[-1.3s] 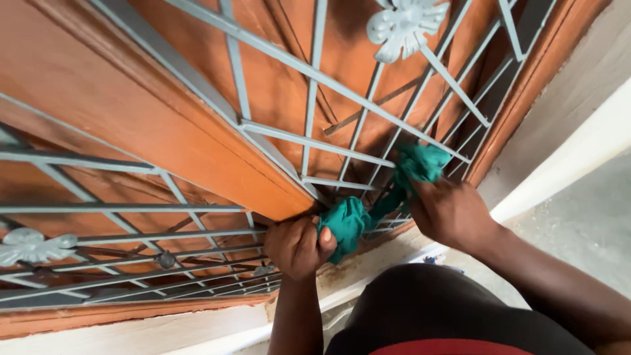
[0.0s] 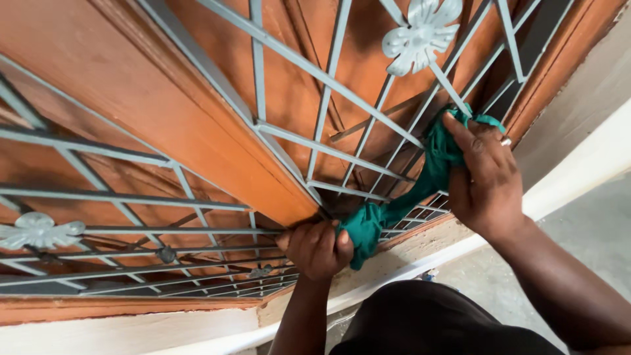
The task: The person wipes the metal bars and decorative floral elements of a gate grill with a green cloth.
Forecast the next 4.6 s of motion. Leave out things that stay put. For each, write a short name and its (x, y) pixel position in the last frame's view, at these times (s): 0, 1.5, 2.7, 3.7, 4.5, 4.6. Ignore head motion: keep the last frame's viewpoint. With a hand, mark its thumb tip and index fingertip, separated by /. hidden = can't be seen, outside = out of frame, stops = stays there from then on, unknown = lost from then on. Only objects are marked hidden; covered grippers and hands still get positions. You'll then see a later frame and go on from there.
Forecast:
green cloth: (416, 193) (442, 184) (465, 152) (465, 145) (413, 148) (412, 145)
left hand: (343, 230)/(334, 225) (348, 229)/(339, 229) (354, 233)/(345, 229) (357, 238)/(348, 237) (339, 252)/(329, 251) (335, 261)/(324, 258)
right hand: (464, 165)/(454, 118) (472, 156)/(473, 78) (534, 119)/(550, 28) (529, 44)/outside (493, 90)/(492, 30) (516, 64)/(509, 0)

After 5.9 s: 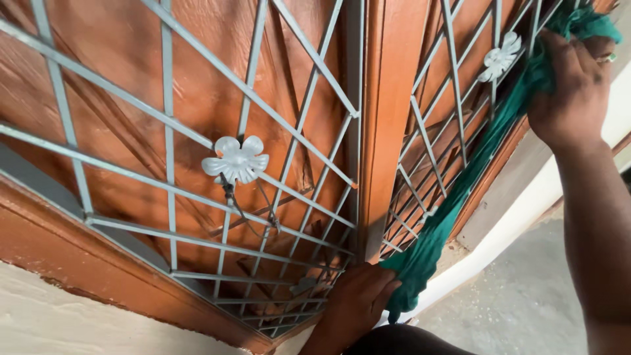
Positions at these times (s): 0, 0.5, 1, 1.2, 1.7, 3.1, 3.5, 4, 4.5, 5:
green cloth: (485, 156) (477, 143) (489, 160) (478, 150) (511, 161) (475, 164) (476, 168) (470, 171) stops
left hand: (399, 286)/(394, 281) (400, 280)/(393, 272) (398, 283)/(393, 276) (400, 285)/(393, 277) (402, 288)/(397, 279) (404, 294)/(400, 287) (418, 319)/(413, 305) (419, 318)/(416, 306) (413, 312)/(416, 299) (408, 307)/(407, 293)
right hand: (552, 84)/(551, 39) (549, 58)/(548, 12) (571, 66)/(563, 34) (553, 90)/(542, 46) (569, 71)/(576, 44) (545, 87)/(545, 68) (545, 85)/(538, 77) (535, 85)/(528, 80) (545, 88)/(529, 89) (546, 94)/(529, 92)

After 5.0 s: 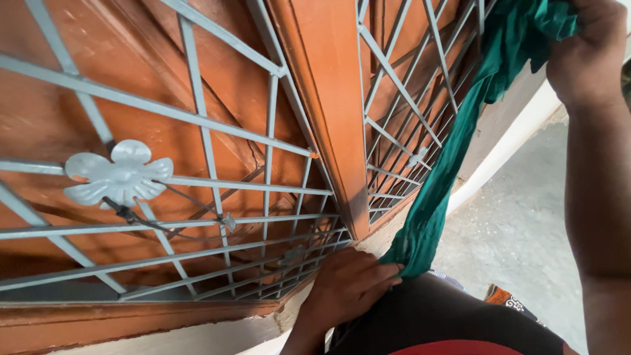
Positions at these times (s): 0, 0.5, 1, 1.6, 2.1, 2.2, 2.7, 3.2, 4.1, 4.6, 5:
green cloth: (461, 133) (424, 124) (424, 124) (423, 126) (427, 122) (430, 123) (463, 136) (486, 113) (519, 86) (556, 81) (542, 97)
left hand: (398, 283)/(396, 269) (302, 256)/(299, 243) (302, 253)/(298, 241) (302, 253)/(298, 241) (294, 259)/(294, 245) (302, 266)/(301, 253) (352, 289)/(345, 274) (363, 267)/(354, 255) (374, 222)/(366, 210) (386, 218)/(375, 204) (385, 211)/(373, 199)
right hand: (562, 18)/(541, 19) (549, 25)/(535, 36) (557, 40)/(540, 47) (553, 34)/(539, 52) (555, 35)/(537, 35) (561, 36)/(541, 30) (571, 60)/(559, 16) (549, 30)/outside (606, 24)/outside (600, 5)/outside (605, 5)/outside

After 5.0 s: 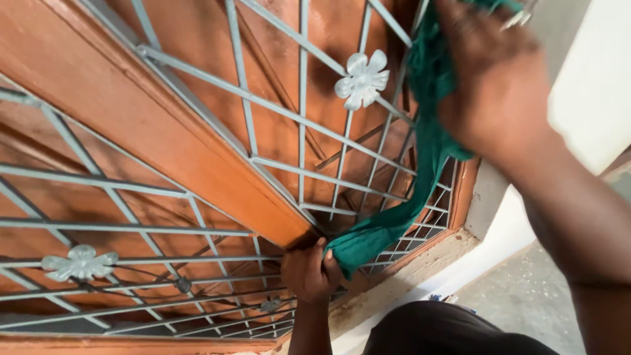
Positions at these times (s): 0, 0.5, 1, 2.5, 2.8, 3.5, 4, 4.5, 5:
green cloth: (430, 153) (430, 154) (417, 157) (415, 123) (419, 126) (410, 154) (431, 146) (425, 148) (438, 138)
left hand: (328, 249)/(321, 238) (329, 242)/(326, 235) (327, 250)/(325, 242) (323, 243)/(319, 235) (323, 242)/(319, 234) (313, 241)/(309, 233) (321, 244)/(316, 236) (327, 246)/(322, 236) (331, 249)/(325, 240)
right hand: (458, 78)/outside (467, 99)/(444, 25) (480, 94)/(438, 35) (476, 13)/outside unknown

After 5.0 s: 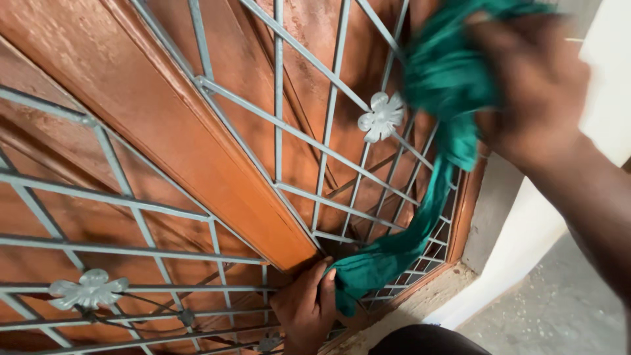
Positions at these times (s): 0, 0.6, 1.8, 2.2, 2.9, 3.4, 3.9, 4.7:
green cloth: (444, 163) (409, 184) (383, 196) (416, 210) (405, 182) (386, 182) (389, 183) (371, 177)
left hand: (332, 271)/(327, 261) (345, 302)/(344, 291) (326, 342)/(326, 326) (327, 341)/(328, 327) (319, 330)/(323, 318) (321, 322)/(325, 312) (326, 322)/(331, 311) (326, 322)/(332, 311)
right hand: (482, 82)/(488, 38) (444, 65)/(467, 51) (431, 48)/(447, 12) (459, 81)/(473, 39) unknown

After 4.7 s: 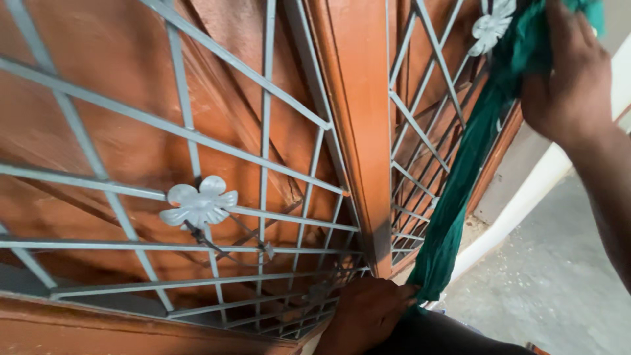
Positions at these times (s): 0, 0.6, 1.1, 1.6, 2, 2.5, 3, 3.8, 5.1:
green cloth: (475, 143) (474, 162) (469, 171) (465, 168) (490, 152) (466, 167) (469, 146) (443, 193) (460, 189)
left hand: (408, 303)/(413, 291) (413, 311)/(415, 301) (417, 313)/(420, 302) (414, 316)/(416, 304) (410, 310)/(415, 296) (422, 294)/(423, 284) (416, 294)/(418, 285) (410, 294)/(412, 284) (403, 300)/(403, 289)
right hand: (543, 71)/(539, 24) (516, 88)/(529, 52) (499, 69)/(534, 57) (487, 87)/(516, 45) (541, 44)/(542, 46) (512, 103)/(506, 72) (532, 84)/(516, 50) (464, 124)/(467, 88) (474, 127)/(467, 89)

